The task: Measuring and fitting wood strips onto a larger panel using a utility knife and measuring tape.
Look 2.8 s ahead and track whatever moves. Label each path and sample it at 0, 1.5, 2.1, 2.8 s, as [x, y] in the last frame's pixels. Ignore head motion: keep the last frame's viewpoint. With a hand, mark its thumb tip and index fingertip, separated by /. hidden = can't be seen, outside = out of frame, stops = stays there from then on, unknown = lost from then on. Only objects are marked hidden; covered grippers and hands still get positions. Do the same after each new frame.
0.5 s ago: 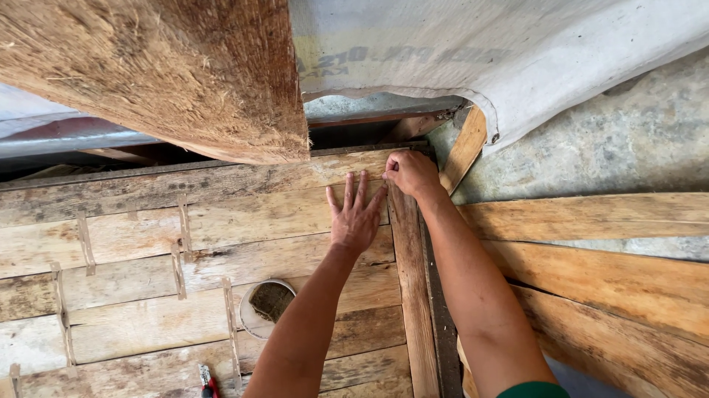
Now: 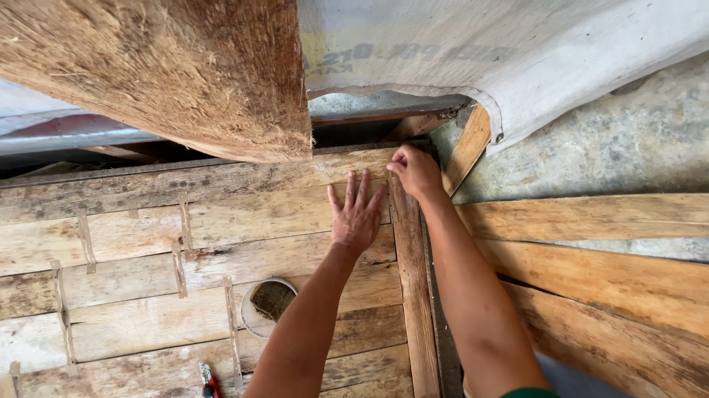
right hand: [387, 168]/[396, 164] [395, 191]/[406, 192] [392, 202]/[404, 190] [389, 220]/[400, 196]

